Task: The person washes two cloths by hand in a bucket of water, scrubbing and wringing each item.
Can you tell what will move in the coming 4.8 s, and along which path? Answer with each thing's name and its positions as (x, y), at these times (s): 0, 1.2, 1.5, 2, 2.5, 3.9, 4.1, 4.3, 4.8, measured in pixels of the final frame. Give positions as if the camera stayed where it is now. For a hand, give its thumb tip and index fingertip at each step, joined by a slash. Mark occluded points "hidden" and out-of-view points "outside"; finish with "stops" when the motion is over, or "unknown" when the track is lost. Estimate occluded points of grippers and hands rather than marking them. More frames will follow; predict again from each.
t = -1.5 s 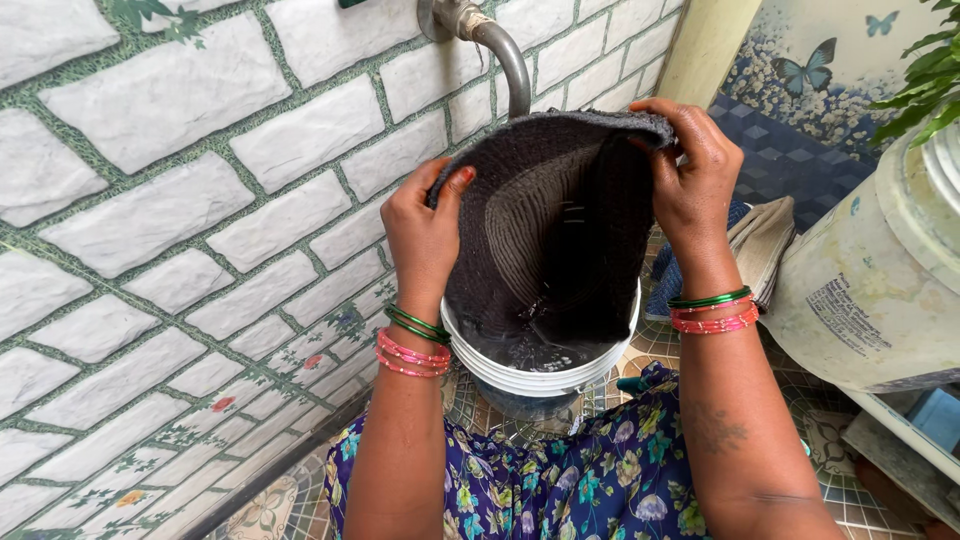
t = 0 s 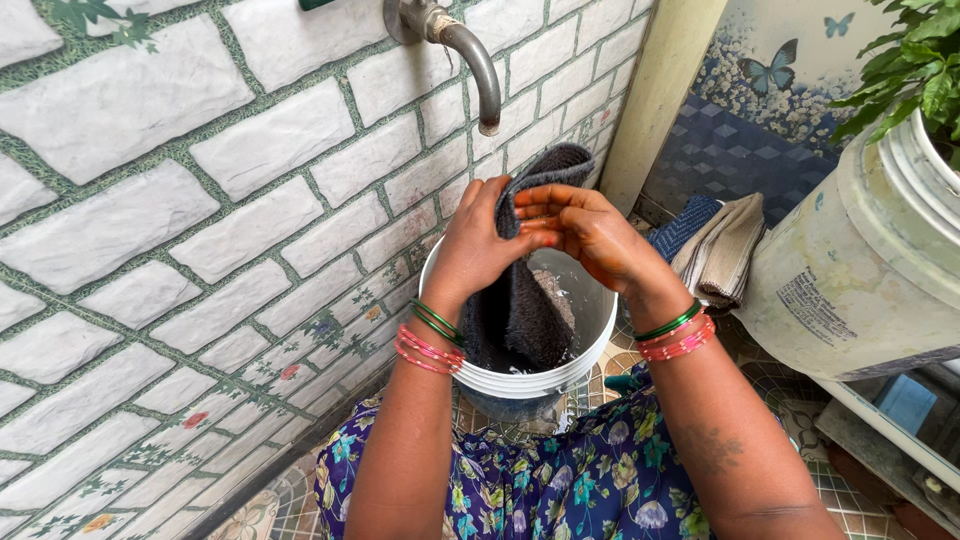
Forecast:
dark grey and beige fuzzy mat: (518, 285) (553, 221) (531, 230) (523, 283) (519, 309) (510, 256) (508, 250) (491, 254) (488, 263)
left hand: (542, 222)/(504, 180) (493, 191)/(491, 165) (467, 189)/(452, 163) (479, 303)/(482, 295) (484, 323)/(486, 320) (482, 230)/(486, 213) (474, 227)/(479, 214) (468, 228)/(469, 212) (461, 239)/(464, 221)
right hand: (550, 214)/(528, 198) (645, 120)/(661, 94) (623, 127)/(626, 98) (541, 273)/(539, 250) (548, 309)/(547, 295) (534, 212)/(522, 200) (529, 204)/(535, 181) (508, 213)/(535, 174) (514, 237)/(531, 183)

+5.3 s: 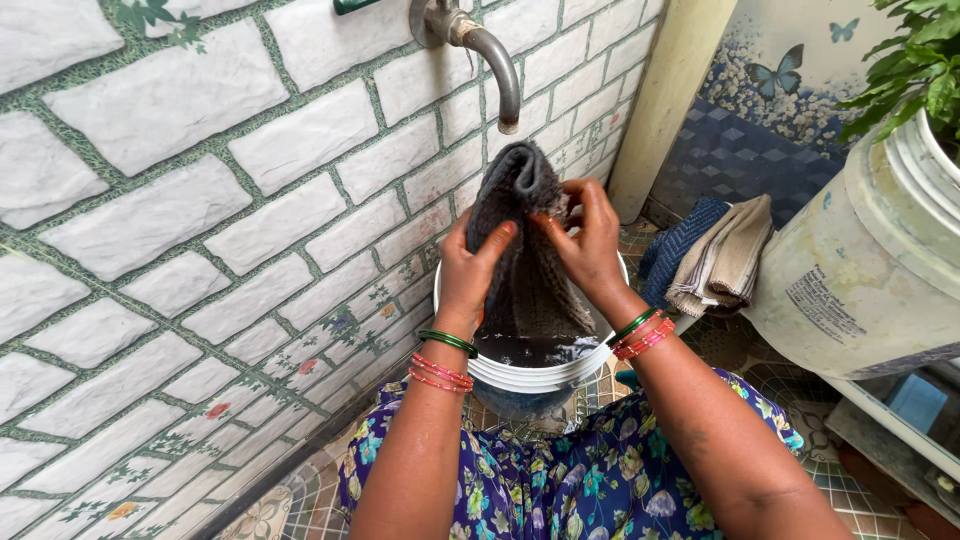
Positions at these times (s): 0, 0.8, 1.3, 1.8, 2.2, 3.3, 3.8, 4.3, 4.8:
dark grey and beige fuzzy mat: (525, 252) (531, 232) (479, 213) (508, 217) (538, 199) (465, 213) (456, 212) (603, 181) (656, 157)
left hand: (510, 228)/(506, 210) (527, 232)/(526, 210) (495, 210)/(480, 192) (522, 227)/(498, 187) (532, 225)/(518, 193) (475, 218)/(482, 207) (462, 211)/(476, 198) (521, 230)/(501, 219) (611, 279)/(556, 244)
right hand: (538, 216)/(561, 192) (544, 206)/(577, 194) (525, 241)/(518, 192) (522, 235)/(534, 180) (542, 203)/(568, 152) (506, 284)/(496, 215) (519, 247)/(515, 174) (593, 153)/(602, 139) (676, 119)/(687, 107)

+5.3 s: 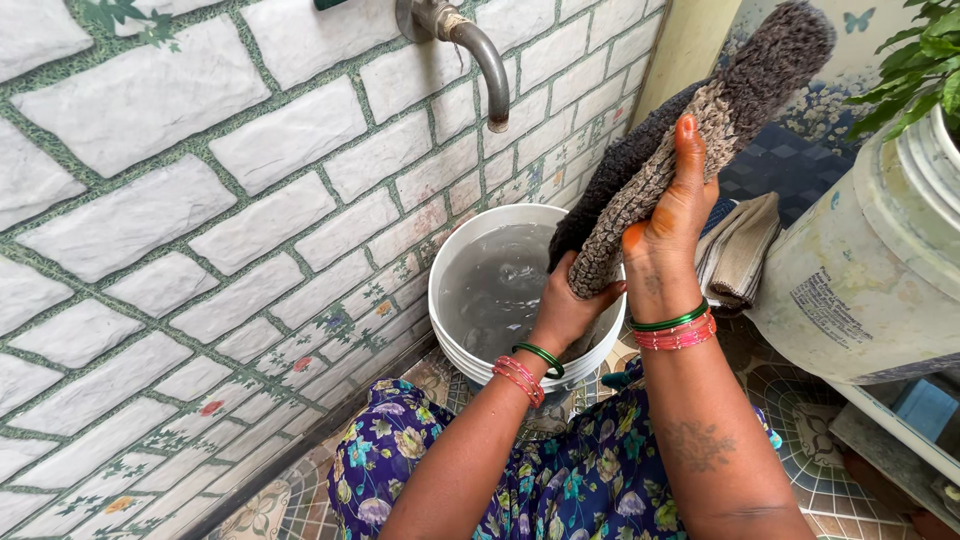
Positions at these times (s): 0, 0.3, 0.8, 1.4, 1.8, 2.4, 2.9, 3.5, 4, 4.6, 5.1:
dark grey and beige fuzzy mat: (667, 162) (671, 161) (685, 159) (680, 164) (632, 160) (661, 155) (567, 195) (586, 253) (621, 263) (557, 278) (565, 328)
left hand: (622, 289)/(595, 263) (619, 287)/(597, 255) (584, 249)/(586, 269) (594, 250)/(568, 220) (579, 298)/(572, 226) (624, 301)/(573, 240) (546, 256)/(560, 252) (547, 250)/(552, 249) (590, 275)/(557, 318) (542, 322)/(510, 316) (547, 361)/(528, 349)
right hand: (691, 122)/(687, 113) (694, 122)/(685, 115) (720, 119)/(718, 105) (728, 120)/(705, 109) (656, 153)/(622, 127) (639, 160)/(689, 134) (627, 164)/(625, 147) (672, 166)/(589, 167) (664, 167)/(704, 155) (554, 230)/(593, 178) (565, 298)/(578, 272)

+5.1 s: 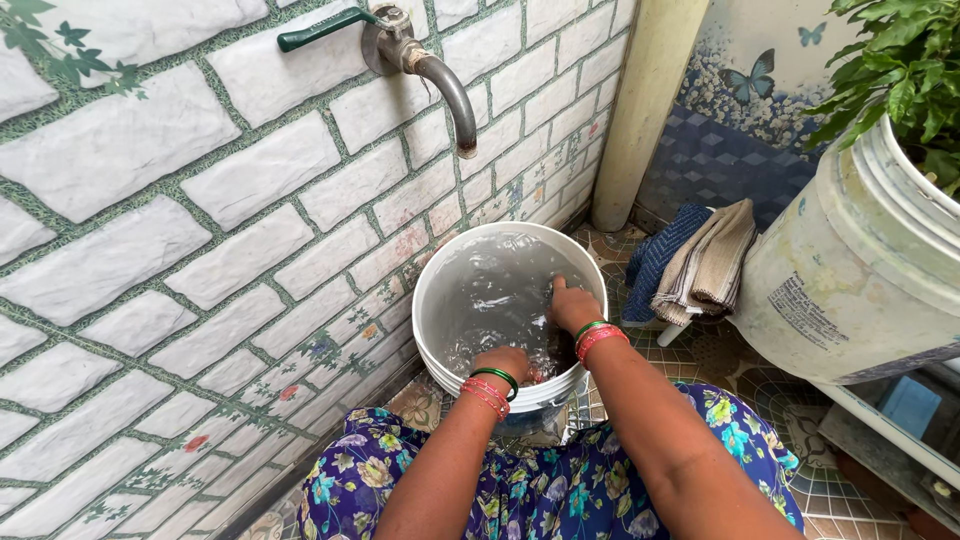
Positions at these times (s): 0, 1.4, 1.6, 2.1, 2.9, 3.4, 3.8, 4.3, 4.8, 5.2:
dark grey and beige fuzzy mat: (552, 342) (482, 268) (525, 292) (541, 294) (538, 343) (521, 315) (529, 310) (544, 311) (541, 304) (533, 296)
left hand: (535, 376)/(516, 365) (507, 260)/(480, 228) (535, 312)/(538, 270) (559, 303)/(563, 279) (558, 307)/(511, 272) (523, 285)/(537, 287) (507, 273)/(560, 297) (570, 305)/(566, 286) (572, 301)/(529, 282) (562, 297)/(518, 284)
right hand: (551, 312)/(562, 286) (517, 220)/(515, 185) (565, 243)/(522, 174) (526, 233)/(540, 206) (495, 244)/(537, 187) (524, 232)/(513, 252) (586, 232)/(541, 186) (543, 202)/(546, 225) (509, 233)/(518, 251) (506, 231)/(515, 254)

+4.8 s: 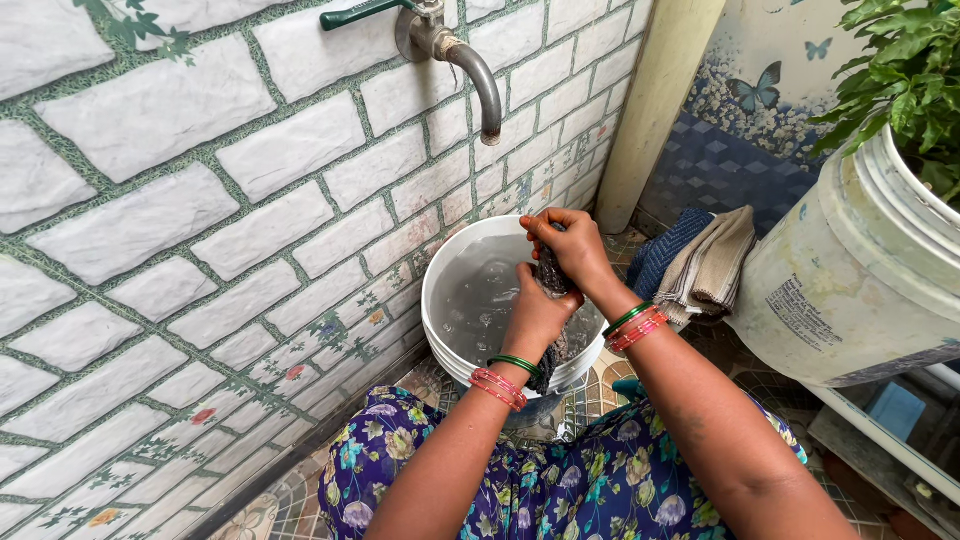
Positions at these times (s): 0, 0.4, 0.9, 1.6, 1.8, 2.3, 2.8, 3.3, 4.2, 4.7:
dark grey and beige fuzzy mat: (552, 293) (543, 285) (540, 297) (563, 254) (562, 264) (538, 287) (538, 258) (574, 264) (540, 257) (543, 266)
left hand: (583, 291)/(539, 272) (572, 287)/(529, 273) (541, 272)/(564, 278) (576, 302)/(578, 266) (583, 288)/(563, 262) (570, 301)/(525, 288) (555, 282)/(552, 264) (553, 305)/(590, 290) (570, 282)/(528, 265) (569, 291)/(528, 271)
right hand: (524, 222)/(531, 240) (520, 220)/(527, 243) (587, 240)/(489, 206) (588, 186)/(589, 153) (558, 189)/(568, 173) (528, 229)/(547, 210) (570, 185)/(585, 140) (593, 295)/(544, 265) (520, 227)/(535, 212) (527, 243)/(541, 225)

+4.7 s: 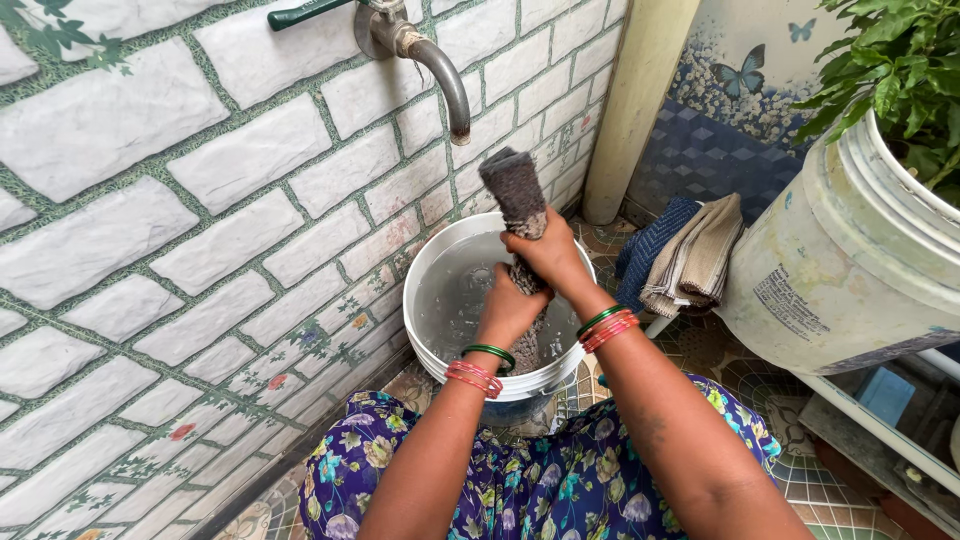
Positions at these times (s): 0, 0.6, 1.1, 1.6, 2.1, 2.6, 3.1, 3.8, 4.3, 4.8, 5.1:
dark grey and beige fuzzy mat: (525, 262) (548, 253) (567, 194) (530, 212) (530, 219) (565, 203) (598, 194) (525, 199) (624, 178) (607, 178) (602, 192)
left hand: (551, 287)/(510, 268) (531, 326)/(553, 292) (537, 301)/(532, 237) (554, 278)/(532, 262) (539, 280)/(519, 277) (530, 281)/(537, 248) (539, 286)/(522, 225) (526, 268)/(509, 263) (543, 268)/(513, 224) (485, 251)/(545, 295) (438, 227)/(479, 222)
right hand: (507, 240)/(522, 220) (548, 338)/(482, 288) (554, 217)/(537, 197) (507, 209)/(514, 213) (510, 214)/(519, 222) (534, 289)/(480, 198) (521, 247)/(512, 208) (497, 221)/(517, 204) (595, 158)/(593, 165) (627, 156)/(603, 150) (629, 175)/(593, 168)

